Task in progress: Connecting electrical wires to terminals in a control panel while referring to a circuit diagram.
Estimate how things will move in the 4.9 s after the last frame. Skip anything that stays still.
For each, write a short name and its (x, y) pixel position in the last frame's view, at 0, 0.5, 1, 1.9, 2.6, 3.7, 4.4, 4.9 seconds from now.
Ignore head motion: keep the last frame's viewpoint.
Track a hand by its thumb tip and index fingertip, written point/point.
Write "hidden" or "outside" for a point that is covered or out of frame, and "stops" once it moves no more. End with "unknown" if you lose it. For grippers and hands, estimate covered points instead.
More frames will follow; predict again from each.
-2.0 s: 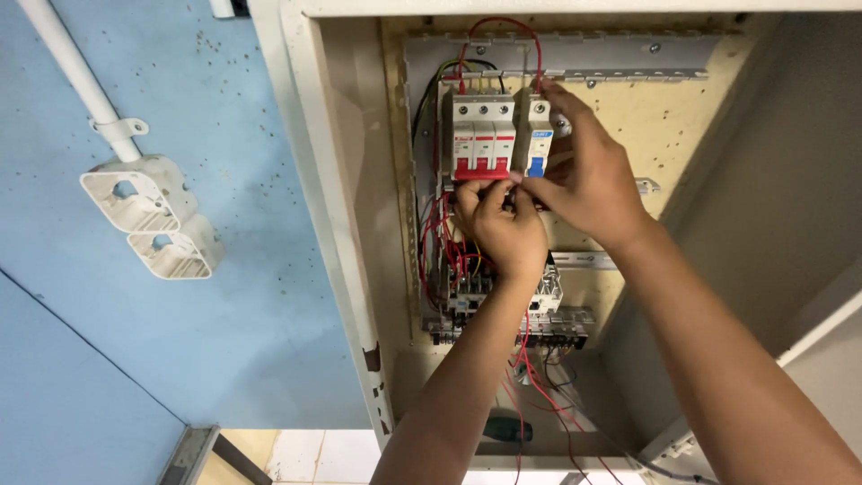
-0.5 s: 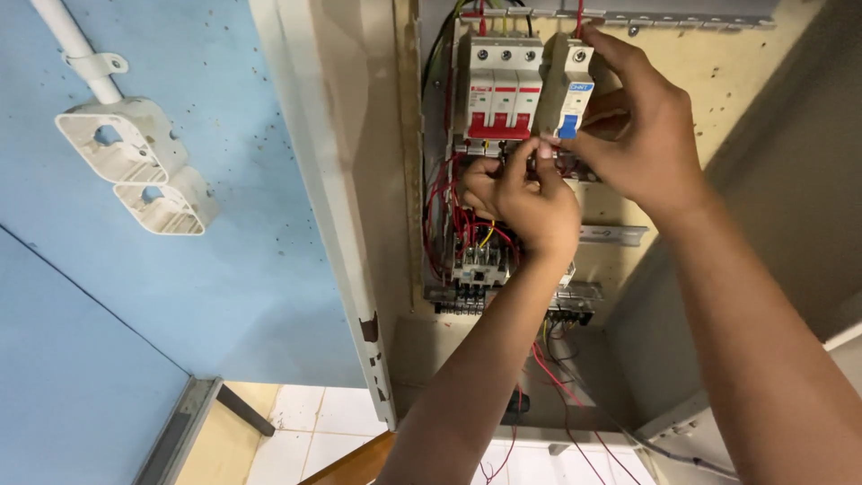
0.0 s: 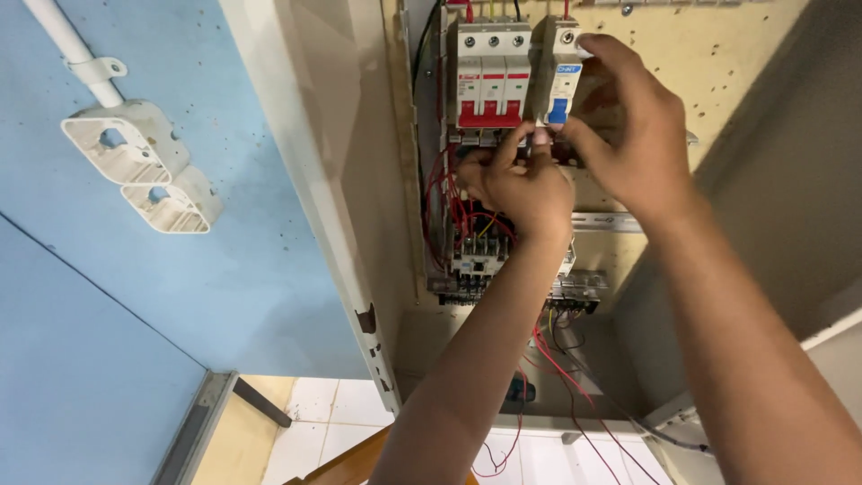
green-handled screwdriver: (516, 389) (516, 389) (516, 389) (516, 389) (516, 389) (516, 389) (488, 375) (480, 378)
single-pole circuit breaker with blue switch: (562, 78) (579, 68) stops
short red wire: (552, 145) (562, 148) (559, 144) (566, 137) (568, 137) (564, 133) (569, 140) (569, 140)
left hand: (538, 131)/(533, 125) (539, 123)/(537, 124) (544, 138)/(562, 126) (551, 72)/(591, 44) (556, 98)/(575, 68) (557, 97)/(587, 51) (570, 160)/(580, 80) (467, 464)/(472, 464)
right hand: (569, 119)/(586, 43) (571, 116)/(574, 110) (562, 140)/(555, 137) (554, 129)/(547, 132) (552, 126)/(550, 125) (559, 126)/(551, 130) (522, 384)/(517, 352) (496, 388)/(496, 380)

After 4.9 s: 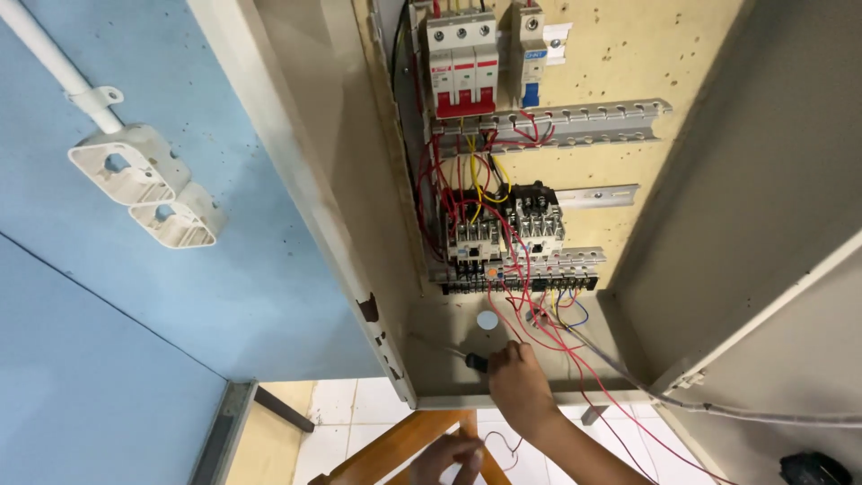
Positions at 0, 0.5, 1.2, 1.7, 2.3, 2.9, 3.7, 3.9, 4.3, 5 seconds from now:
green-handled screwdriver: (482, 364) (505, 336) (601, 221) (564, 219) (536, 223) (542, 227) (558, 199) (578, 205) (588, 207) (559, 218)
left hand: (475, 445)/(480, 445) (528, 406)/(547, 429) (574, 211)/(604, 204) (555, 197)/(581, 197) (543, 201)/(562, 196) (547, 207)/(563, 201) (548, 200)/(567, 190) (550, 217)/(584, 187) (551, 211)/(578, 198) (539, 208)/(572, 192)

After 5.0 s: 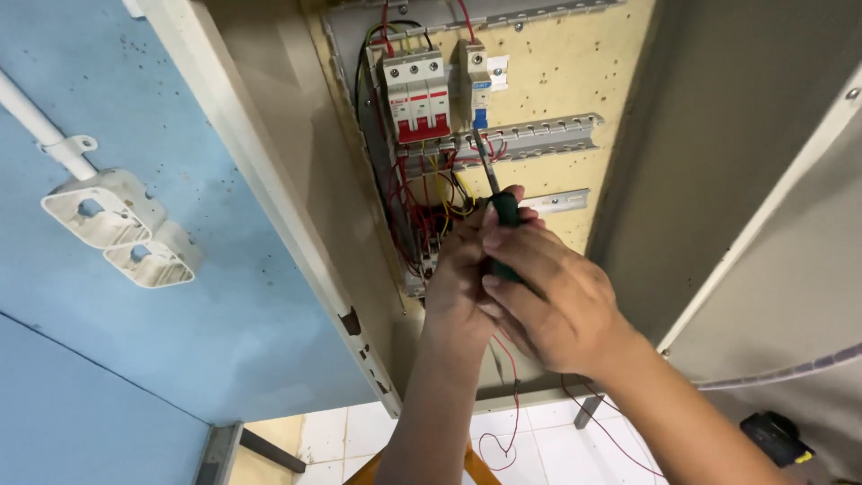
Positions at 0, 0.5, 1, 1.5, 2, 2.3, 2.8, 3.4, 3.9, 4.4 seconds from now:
green-handled screwdriver: (504, 216) (524, 217) (515, 221) (519, 225) (527, 228) (530, 233) (528, 310) (512, 98) (510, 99) (385, 339)
left hand: (497, 215)/(525, 198) (482, 199)/(486, 194) (500, 220)/(529, 210) (502, 213)/(530, 219) (519, 212)/(535, 215) (523, 213)/(525, 237) (537, 288)/(547, 293) (495, 117)/(483, 100) (488, 108)/(480, 103) (450, 328)/(420, 358)
right hand: (485, 297)/(489, 281) (533, 284)/(545, 255) (557, 264)/(559, 239) (523, 260)/(566, 284) (526, 276)/(569, 242) (528, 280)/(573, 266) (592, 215)/(577, 210) (491, 140)/(489, 150) (490, 131)/(492, 146) (465, 119)/(482, 64)

